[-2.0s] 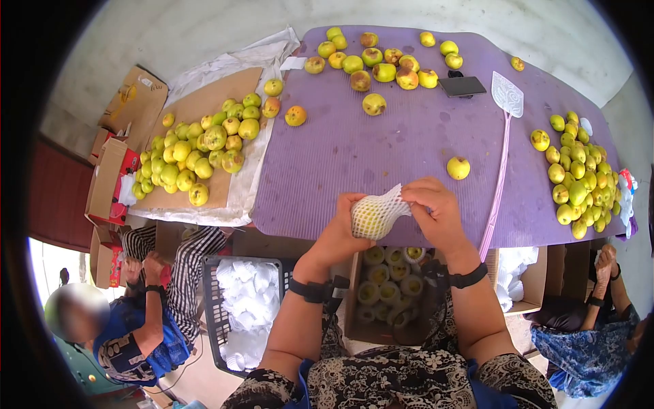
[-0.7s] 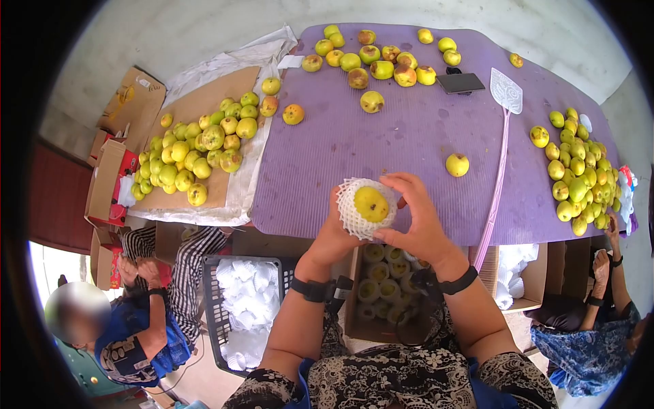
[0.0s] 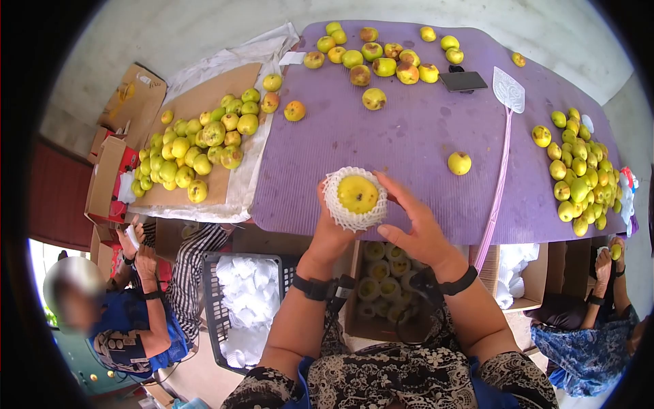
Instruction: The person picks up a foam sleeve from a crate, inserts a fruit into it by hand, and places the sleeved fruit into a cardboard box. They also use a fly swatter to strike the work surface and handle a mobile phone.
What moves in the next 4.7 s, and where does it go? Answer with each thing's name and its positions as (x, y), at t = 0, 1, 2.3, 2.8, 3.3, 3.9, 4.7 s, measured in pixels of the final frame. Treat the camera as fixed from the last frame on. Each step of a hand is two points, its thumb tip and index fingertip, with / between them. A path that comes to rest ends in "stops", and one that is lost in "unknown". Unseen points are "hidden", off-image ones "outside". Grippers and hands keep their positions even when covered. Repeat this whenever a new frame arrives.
yellow apple: (357, 196) (373, 239) hidden hidden hidden hidden hidden
white foam net sleeve: (355, 200) (369, 238) hidden hidden hidden hidden hidden
left hand: (372, 224)/(343, 178) (371, 261)/(357, 210) (313, 225)/(314, 222) (238, 270)/(244, 264) (285, 332)/(281, 330) (268, 329)/(260, 326) (350, 224)/(343, 206)
right hand: (380, 231)/(381, 180) (377, 264)/(367, 230) (405, 313)/(401, 295) (378, 310)/(384, 295) (355, 329)/(358, 312) (347, 327)/(347, 312) (368, 214)/(367, 187)

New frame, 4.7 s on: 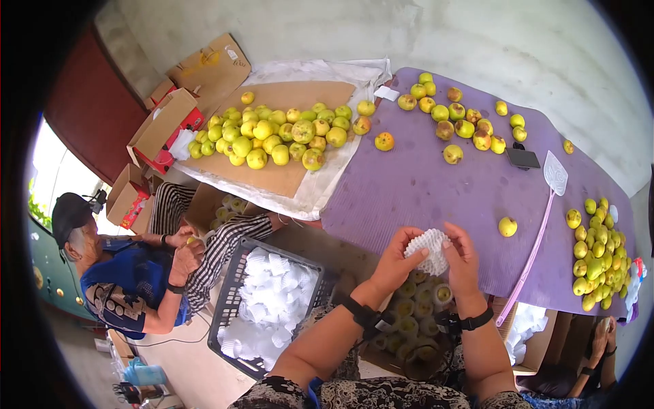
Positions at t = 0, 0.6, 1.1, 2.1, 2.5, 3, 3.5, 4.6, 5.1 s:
white foam net sleeve: (429, 251) (438, 242) (439, 240) (445, 221) (450, 232) (452, 248) (454, 256) (465, 248) (475, 241)
left hand: (427, 250)/(423, 234) (432, 226)/(436, 229) (430, 219)/(441, 225) (433, 216)/(427, 197) (444, 242)/(446, 220) (452, 253)/(457, 243) (452, 269)/(454, 267) (459, 271)/(456, 277) (458, 271)/(454, 270)
right hand: (441, 247)/(446, 224) (454, 235)/(447, 226) (451, 243)/(446, 239) (460, 229)/(459, 215) (455, 232)/(458, 224) (449, 241)/(449, 224) (450, 244)/(439, 243) (467, 238)/(451, 239) (484, 223)/(468, 233)

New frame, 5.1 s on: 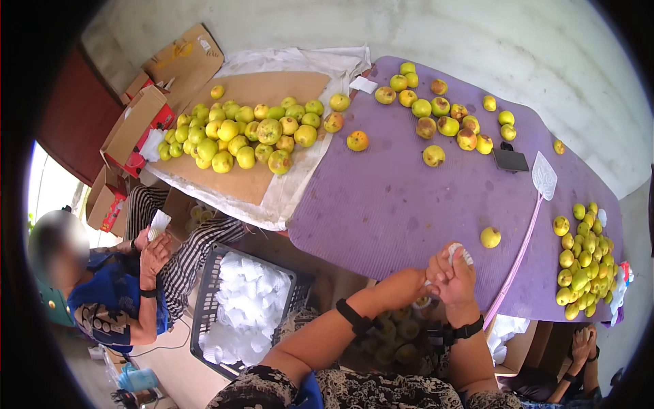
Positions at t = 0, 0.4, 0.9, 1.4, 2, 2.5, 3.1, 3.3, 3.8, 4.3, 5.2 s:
white foam net sleeve: (453, 262) (454, 264) (449, 273) (422, 220) (422, 233) (427, 264) (433, 317) (429, 325) (398, 350) (384, 361) (379, 363)
pink fly swatter: (528, 236) (528, 236) (528, 236) (528, 236) (528, 236) (528, 236) (526, 245) (528, 247) (595, 264) hidden (520, 92)
left hand: (433, 290)/(429, 287) (431, 294)/(424, 287) (430, 285)/(433, 268) (404, 244)/(409, 228) (413, 254)/(414, 235) (404, 276)/(420, 259) (412, 319)/(430, 311) (409, 327)/(428, 319) (394, 330)/(409, 332) (389, 351)/(397, 352) (382, 353)/(383, 351)
right hand: (464, 246)/(445, 256) (467, 249)/(447, 260) (488, 247)/(465, 249) (425, 263)/(440, 238) (425, 261)/(430, 248) (489, 270)/(507, 254) (499, 303)/(513, 291) (505, 298)/(518, 286) (529, 314)/(551, 300) unknown

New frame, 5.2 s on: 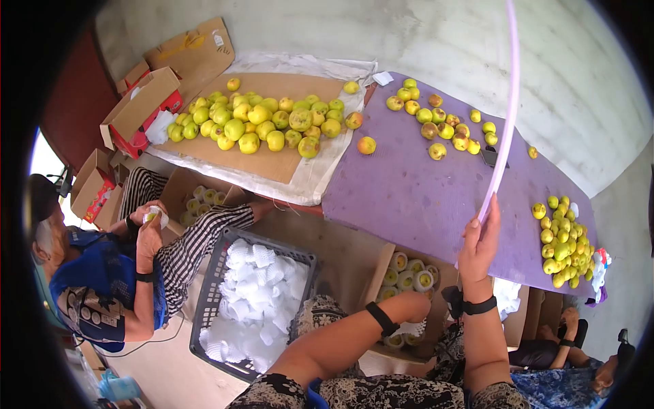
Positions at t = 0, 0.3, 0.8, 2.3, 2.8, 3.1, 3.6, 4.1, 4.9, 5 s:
white foam net sleeve: (411, 327) (411, 325) (412, 321) (427, 312) (449, 247) (430, 226) (436, 230) (412, 199) (426, 200) (426, 200)
pink fly swatter: (513, 97) (547, 98) (507, 100) (521, 209) (510, 212) stops
left hand: (413, 316)/(412, 316) (416, 312)/(415, 314) (416, 308)/(413, 310) (431, 303)/(429, 302) (440, 255)/(443, 244) (428, 243)/(429, 225) (424, 241)/(426, 225) (411, 212)/(408, 199) (413, 207)/(418, 195) (414, 207)/(419, 196)
right hand: (476, 221)/(492, 196) (493, 195)/(511, 174) (503, 187)/(511, 160) (500, 256)/(511, 244) (484, 251)/(492, 236) (438, 244)/(440, 233) (445, 228)/(445, 227) (418, 193)/(417, 191) (436, 150)/(449, 142) (439, 146)/(452, 141)

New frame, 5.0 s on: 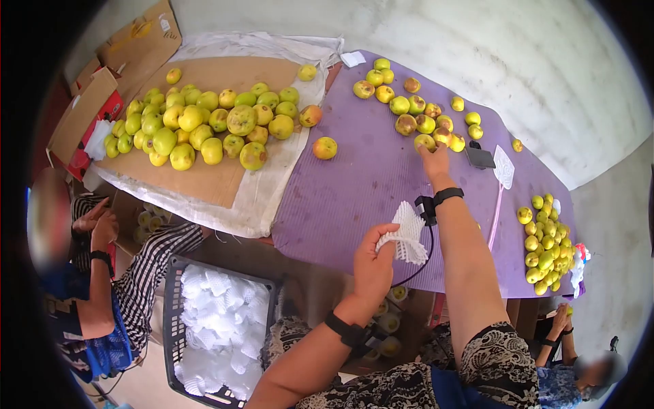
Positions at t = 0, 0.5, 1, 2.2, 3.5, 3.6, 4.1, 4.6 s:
white foam net sleeve: (406, 234) (402, 227) (352, 202) (360, 213) (422, 233) (424, 234) (363, 194) (365, 229)
large yellow apple with brown spot: (281, 127) (281, 127) (281, 127) (365, 143) (406, 243) (407, 244) (376, 221) (334, 74)
left hand: (390, 244)/(396, 228) (389, 238)/(394, 222) (347, 225)/(337, 199) (355, 224)/(341, 207) (416, 238)/(404, 231) (417, 239)/(407, 232) (357, 216)/(368, 204) (353, 223)/(354, 218)
right hand: (418, 145)/(433, 139) (427, 148)/(441, 143) (319, 132)/(316, 110) (365, 155)/(372, 135) (478, 257)/(492, 245) (480, 256)/(493, 245) (389, 240)/(385, 203) (330, 84)/(337, 63)

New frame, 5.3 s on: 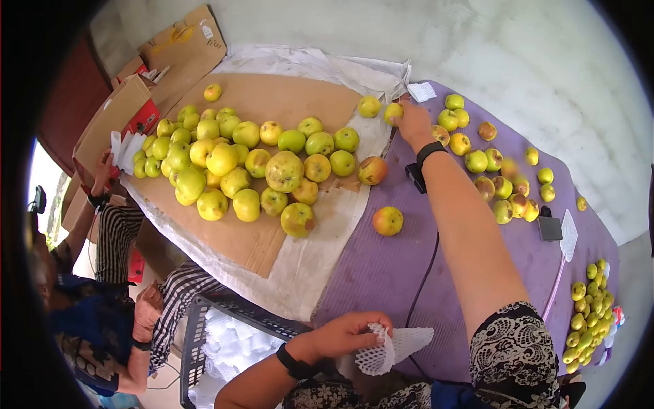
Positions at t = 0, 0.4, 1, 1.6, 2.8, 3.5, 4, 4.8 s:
white foam net sleeve: (392, 348) (393, 344) (383, 344) (423, 323) (518, 361) (518, 366) (487, 363) (480, 364)
large yellow apple with brown spot: (393, 113) (389, 112) (451, 145) (528, 373) (522, 367) (521, 371) (495, 370) (482, 372)
left hand: (380, 344)/(392, 336) (379, 340)/(390, 334) (382, 327)/(388, 325) (404, 334)/(404, 317) (510, 365)/(513, 349) (496, 380)/(501, 364) (478, 367)/(496, 347) (463, 369)/(487, 349)
right hand: (392, 119)/(402, 104) (388, 118)/(394, 102) (470, 137)/(448, 144) (536, 384)/(536, 355) (517, 382)/(545, 353) (515, 394)/(540, 362) (492, 386)/(512, 364) (495, 381)/(505, 374)

